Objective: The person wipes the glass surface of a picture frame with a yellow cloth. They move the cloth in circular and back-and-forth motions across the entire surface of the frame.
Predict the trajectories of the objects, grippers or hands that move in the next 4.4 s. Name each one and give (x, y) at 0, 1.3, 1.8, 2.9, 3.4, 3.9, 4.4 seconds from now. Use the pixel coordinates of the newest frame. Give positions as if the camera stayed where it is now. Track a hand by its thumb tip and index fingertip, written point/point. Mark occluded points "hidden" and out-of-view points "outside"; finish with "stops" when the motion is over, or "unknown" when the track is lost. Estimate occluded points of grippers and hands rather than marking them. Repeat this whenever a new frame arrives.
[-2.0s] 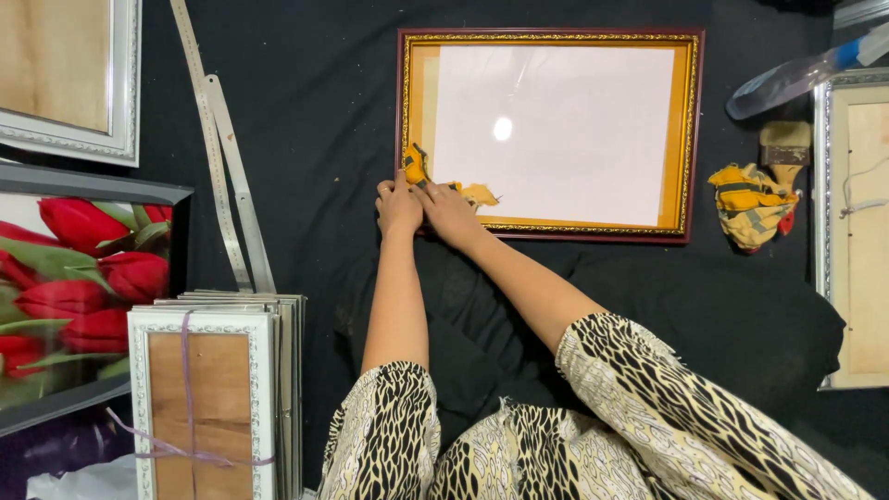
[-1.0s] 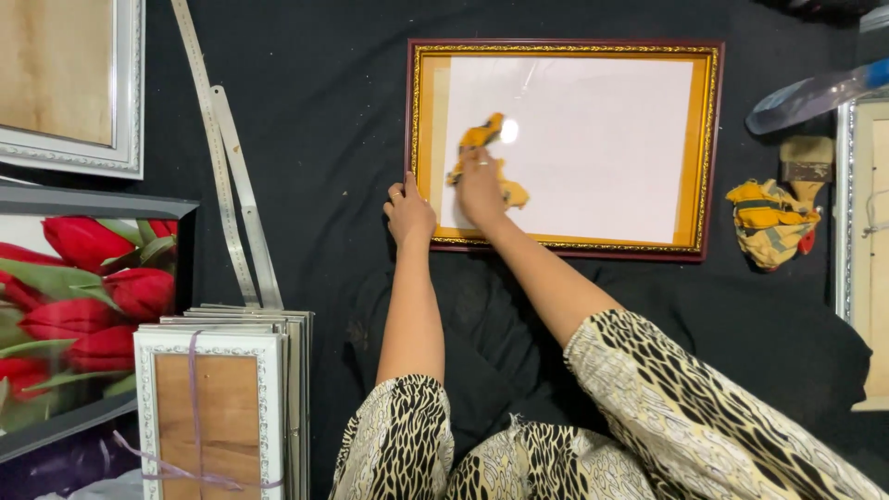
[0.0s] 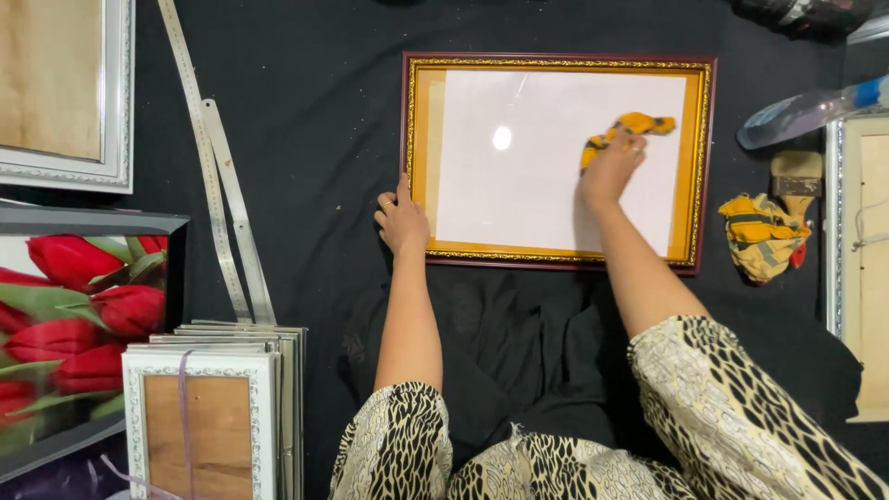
small yellow cloth with dark stripes: (622, 133) (570, 97) (432, 95) (661, 80) (535, 81) (451, 106) (454, 222)
right hand: (607, 155)/(621, 131) (554, 136)/(560, 98) (451, 126)/(433, 100) (679, 83)/(673, 77) (521, 83)/(516, 77) (437, 115)/(420, 91) (434, 255)/(427, 243)

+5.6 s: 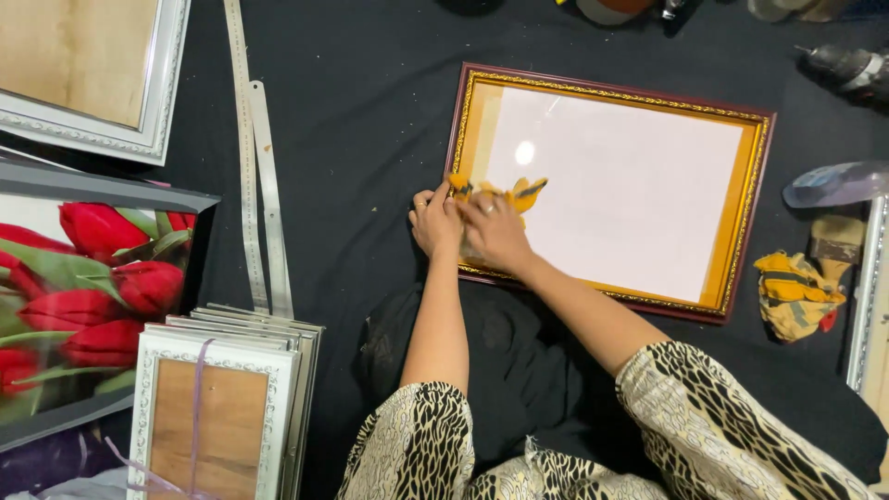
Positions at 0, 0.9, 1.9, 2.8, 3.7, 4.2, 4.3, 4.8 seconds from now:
small yellow cloth with dark stripes: (497, 197) (520, 90) (546, 106) (540, 198) (556, 256) (631, 104) (634, 104) (589, 261)
right hand: (467, 224)/(455, 201) (532, 112)/(523, 94) (562, 127)/(550, 116) (562, 215)/(549, 204) (586, 281)/(569, 272) (645, 126)/(634, 116) (643, 122)/(640, 108) (619, 291)/(601, 277)

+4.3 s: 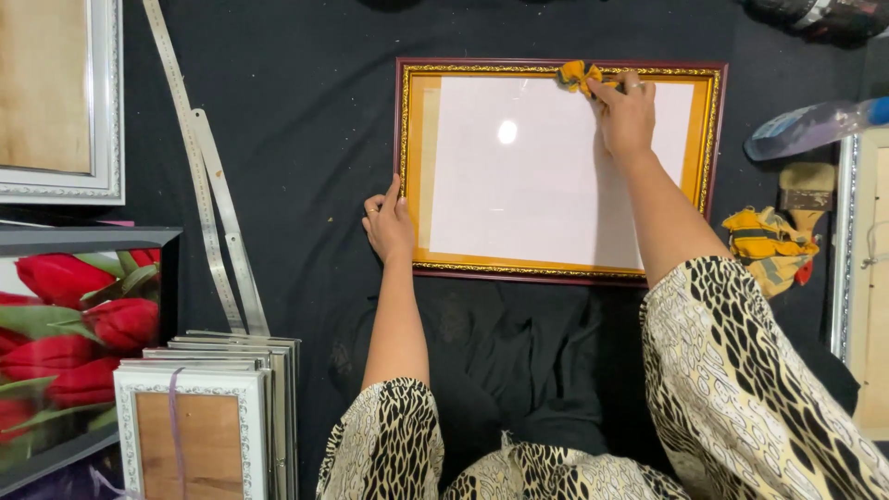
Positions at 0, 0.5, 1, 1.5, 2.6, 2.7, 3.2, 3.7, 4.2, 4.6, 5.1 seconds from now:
small yellow cloth with dark stripes: (583, 78) (555, 246) (614, 91) (601, 203) (661, 130) (659, 161) (623, 222) (467, 208) (419, 214) (433, 228) (432, 232)
left hand: (400, 200)/(395, 177) (398, 197)/(396, 176) (397, 199)/(393, 177) (396, 196)/(393, 175) (397, 197)/(393, 175) (397, 197)/(394, 175) (395, 193)/(385, 175) (375, 189)/(386, 185) (399, 191)/(397, 185) (404, 193)/(399, 188) (414, 196)/(405, 190)
right hand: (596, 95)/(589, 81) (588, 272)/(569, 260) (633, 110)/(620, 95) (627, 246)/(605, 226) (685, 140)/(678, 131) (682, 173)/(674, 168) (632, 252)/(628, 238) (458, 238)/(458, 222) (422, 258)/(418, 242) (450, 257)/(443, 242) (449, 256)/(442, 243)

